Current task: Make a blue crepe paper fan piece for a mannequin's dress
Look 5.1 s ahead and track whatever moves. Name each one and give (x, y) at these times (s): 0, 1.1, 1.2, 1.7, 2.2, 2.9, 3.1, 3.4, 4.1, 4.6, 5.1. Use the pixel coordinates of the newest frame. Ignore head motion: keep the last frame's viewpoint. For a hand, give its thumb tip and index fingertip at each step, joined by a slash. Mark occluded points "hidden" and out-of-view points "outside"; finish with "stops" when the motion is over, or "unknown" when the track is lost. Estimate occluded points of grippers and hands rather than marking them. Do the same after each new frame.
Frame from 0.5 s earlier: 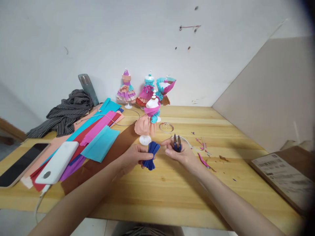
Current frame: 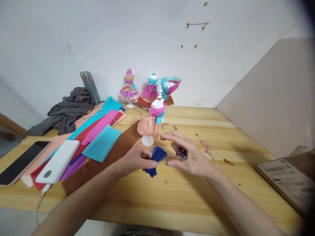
blue pleated crepe paper fan: (155, 161) (160, 147) (163, 143) (175, 136) (182, 126) (183, 139) (184, 143) (182, 140) (179, 124) (172, 117) (169, 114)
small black thread snips: (181, 153) (178, 153) (179, 151) (187, 144) (227, 126) (193, 124) (190, 124) (194, 122) (199, 118) (200, 118) (186, 124)
left hand: (161, 165)/(154, 169) (161, 160)/(161, 135) (162, 151)/(165, 133) (165, 135)/(169, 133) (166, 124)/(174, 121) (168, 133)/(171, 137) (169, 137)/(167, 142) (168, 136)/(168, 141) (166, 127)/(172, 126) (162, 120)/(164, 121) (161, 121)/(164, 118)
right hand: (164, 162)/(158, 138) (165, 148)/(165, 148) (166, 145)/(166, 145) (172, 137)/(172, 136) (203, 118)/(190, 114) (178, 126)/(180, 130) (178, 126)/(178, 130) (182, 125)/(180, 128) (205, 118)/(186, 119) (202, 111)/(187, 120) (191, 116)/(179, 128)

